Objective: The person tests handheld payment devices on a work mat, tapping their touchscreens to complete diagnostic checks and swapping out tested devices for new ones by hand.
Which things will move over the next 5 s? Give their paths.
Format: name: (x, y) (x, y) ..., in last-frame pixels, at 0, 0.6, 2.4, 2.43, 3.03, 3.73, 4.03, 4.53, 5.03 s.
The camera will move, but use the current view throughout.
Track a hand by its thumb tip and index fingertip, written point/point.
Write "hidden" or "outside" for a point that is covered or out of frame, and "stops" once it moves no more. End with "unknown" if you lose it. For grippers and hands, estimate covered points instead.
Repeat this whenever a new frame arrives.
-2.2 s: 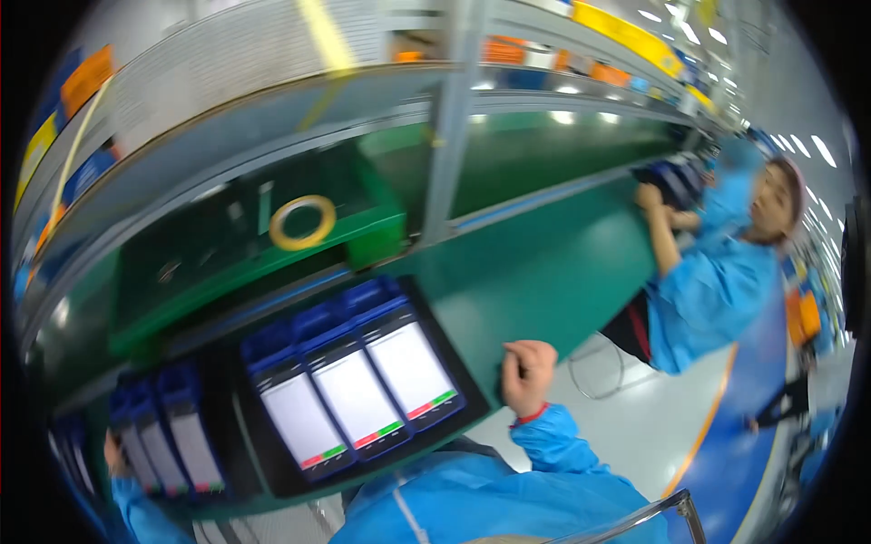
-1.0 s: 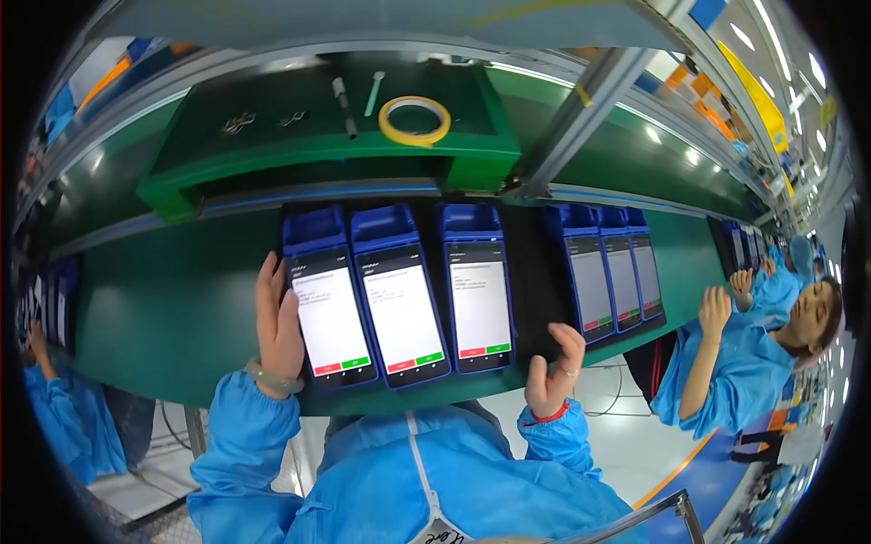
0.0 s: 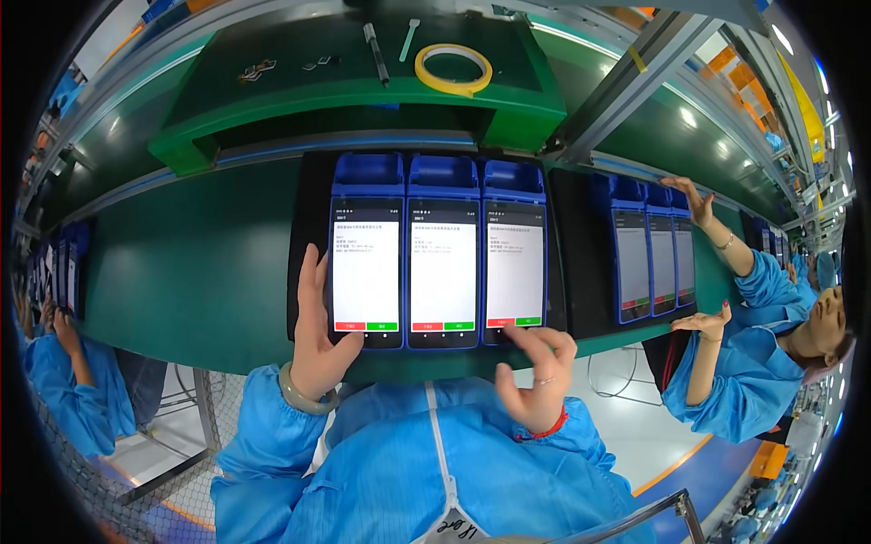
small blue plastic bin: hidden hidden (383, 126) (375, 128) (273, 158) (236, 149) (271, 152) (353, 126) hidden
left hand: (355, 334)/(316, 247) (361, 322)/(321, 241) (334, 168)/(319, 144) (328, 167)/(313, 143) (260, 196)/(261, 178) (269, 178)/(268, 155) (256, 187)/(259, 169) (327, 125)/(332, 116) (300, 176)/(301, 148)
right hand: (505, 366)/(516, 334) (495, 360)/(503, 331) (400, 132)/(391, 123) (391, 137)/(382, 129) (261, 117)/(249, 102) (232, 149)/(244, 114) (263, 112)/(266, 105) (560, 338)/(555, 320) (562, 326)/(577, 296)

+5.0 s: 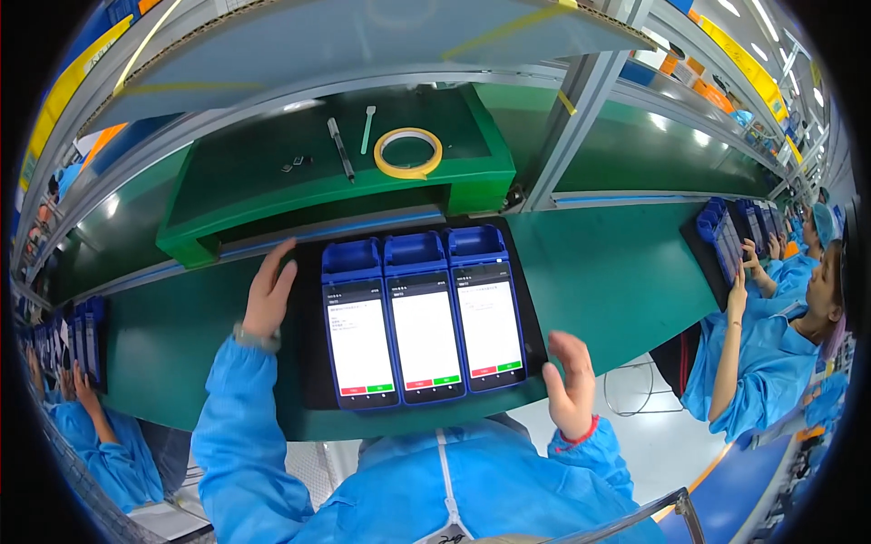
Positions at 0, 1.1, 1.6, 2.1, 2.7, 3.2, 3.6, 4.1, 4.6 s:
left hand: (291, 266)/(288, 240) (382, 394)/(324, 340) (363, 397)/(311, 340) (344, 386)/(299, 337) (294, 355)/(260, 323) (366, 380)/(316, 322) (373, 386)/(318, 338) (415, 396)/(331, 343) (396, 399)/(333, 357)
right hand: (546, 368)/(554, 339) (489, 413)/(482, 394) (521, 383)/(524, 360) (543, 338)/(555, 310) (491, 362)/(524, 319) (472, 392)/(498, 313) (467, 378)/(502, 314) (462, 386)/(525, 327) (483, 388)/(524, 335)

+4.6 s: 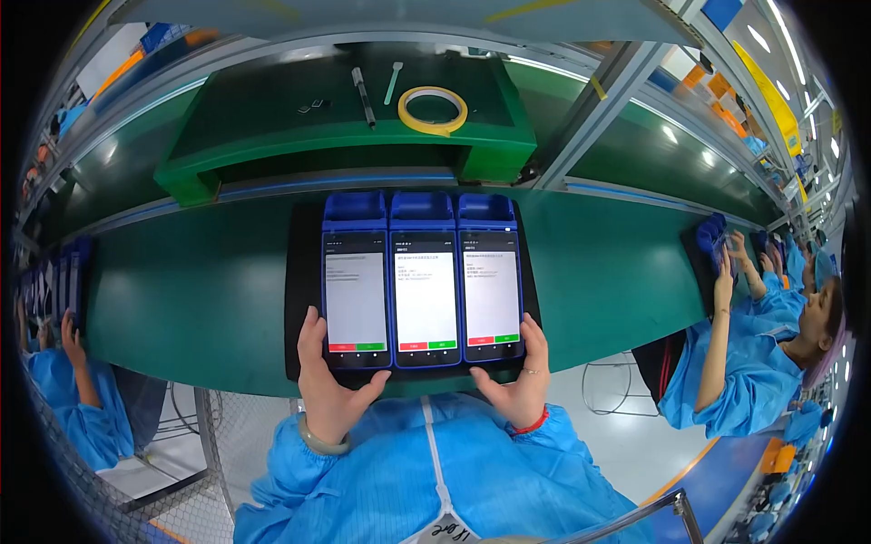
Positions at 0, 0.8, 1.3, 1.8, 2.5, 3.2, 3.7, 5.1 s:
left hand: (382, 372)/(320, 318) (384, 370)/(340, 339) (380, 370)/(328, 340) (340, 367)/(300, 329) (334, 361)/(292, 324) (361, 346)/(309, 290) (339, 350)/(290, 289) (319, 358)/(298, 284)
right hand: (474, 371)/(526, 320) (482, 365)/(522, 329) (479, 380)/(490, 356) (419, 394)/(415, 361) (509, 368)/(517, 346) (449, 379)/(452, 351) (514, 361)/(517, 341) (501, 367)/(500, 348)

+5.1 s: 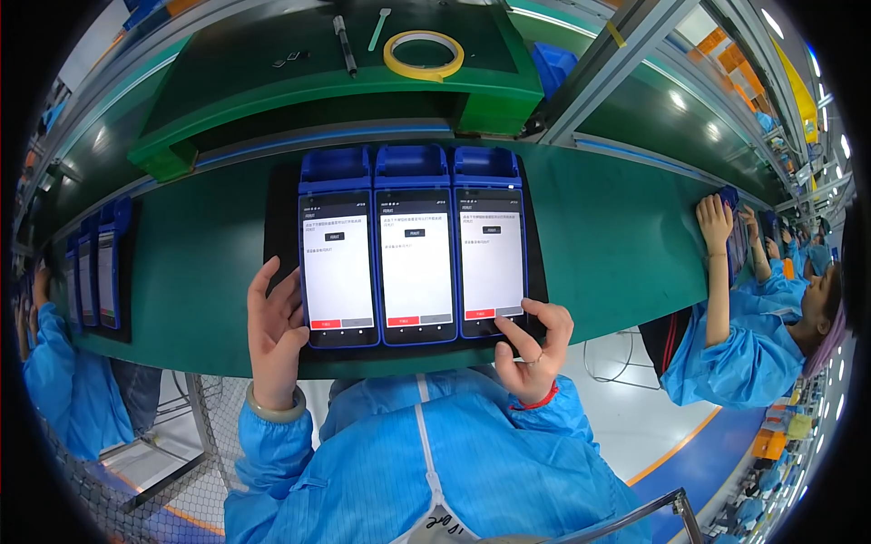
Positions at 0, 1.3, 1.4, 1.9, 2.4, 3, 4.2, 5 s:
black work mat: (406, 248) (406, 248) (406, 248) (406, 248) (406, 248) (406, 248) (406, 248) (620, 231)
black work mat: (105, 271) (105, 271) (105, 275) (102, 265) (141, 252) (163, 266) (186, 275) (414, 244)
blue handheld payment terminal: (338, 248) (338, 248) (338, 248) (338, 248) (338, 248) (338, 248) (338, 248) (605, 228)
blue handheld payment terminal: (415, 245) (415, 245) (415, 245) (415, 245) (415, 245) (415, 245) (415, 245) (638, 230)
blue handheld payment terminal: (490, 241) (490, 241) (490, 241) (490, 241) (490, 241) (490, 241) (490, 241) (661, 231)
blue handheld payment terminal: (74, 277) (74, 277) (70, 284) (70, 276) (101, 271) (103, 245) (114, 277) (313, 257)
blue handheld payment terminal: (88, 271) (88, 271) (87, 276) (85, 270) (117, 262) (131, 221) (159, 266) (410, 234)
blue handheld payment terminal: (110, 262) (110, 262) (107, 264) (106, 251) (149, 236) (171, 256) (223, 261) (500, 224)
left hand: (300, 338)/(275, 257) (155, 286)/(154, 267) (133, 298)/(134, 282) (120, 290)/(124, 274) (172, 280)/(175, 267) (133, 249)/(134, 229) (109, 272)/(114, 263) (265, 255)/(268, 238)
right hand: (501, 343)/(501, 322) (568, 296)/(573, 278) (568, 296)/(574, 278) (566, 296)/(574, 277) (499, 345)/(500, 325) (404, 372)/(400, 338) (591, 337)/(586, 306) (574, 322)/(578, 304)

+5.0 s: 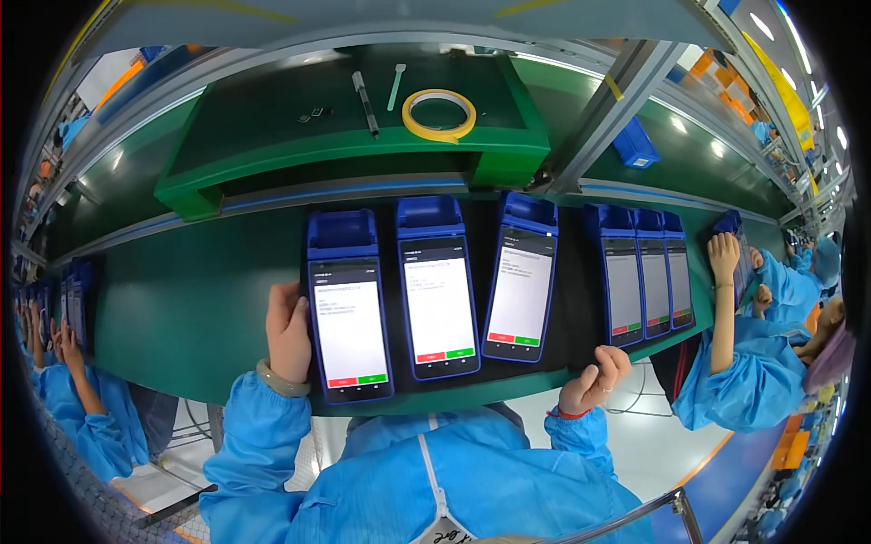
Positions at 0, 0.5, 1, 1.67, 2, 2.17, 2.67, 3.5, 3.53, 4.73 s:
blue handheld payment terminal: (348, 307) (365, 303) (380, 295) stops
left hand: (303, 301)/(306, 286) (314, 266)/(329, 245) (368, 326)/(335, 260) (370, 365)/(325, 287) (365, 366)/(322, 286) (361, 364)/(319, 287) (356, 353)/(315, 288) (349, 347)/(309, 288) stops
right hand: (593, 366)/(597, 349) (569, 249)/(551, 233) (536, 296)/(552, 256) (517, 381)/(525, 353) (555, 360)/(561, 335) (542, 353)/(550, 327) (525, 343)/(545, 318) stops

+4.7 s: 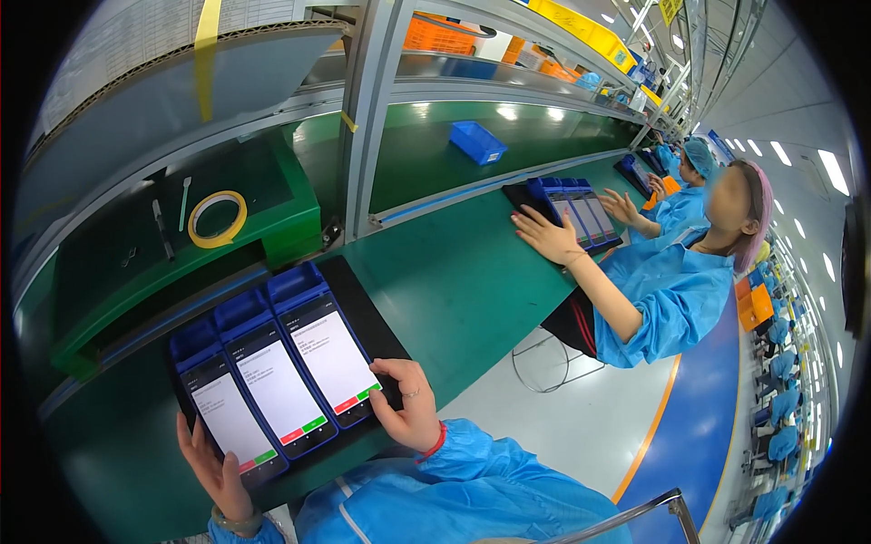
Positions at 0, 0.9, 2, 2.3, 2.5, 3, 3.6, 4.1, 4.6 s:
left hand: (228, 454)/(179, 413) (227, 455)/(178, 414) (244, 475)/(184, 407) (249, 480)/(187, 406) (252, 477)/(188, 405) (248, 481)/(185, 406) (258, 463)/(186, 408) stops
right hand: (374, 390)/(378, 363) (374, 389)/(380, 361) (378, 424)/(363, 416) (335, 465)/(316, 449) (337, 457)/(321, 439) (412, 377)/(406, 361) (410, 380)/(401, 364) (351, 440)/(336, 419) (407, 392)/(397, 379)

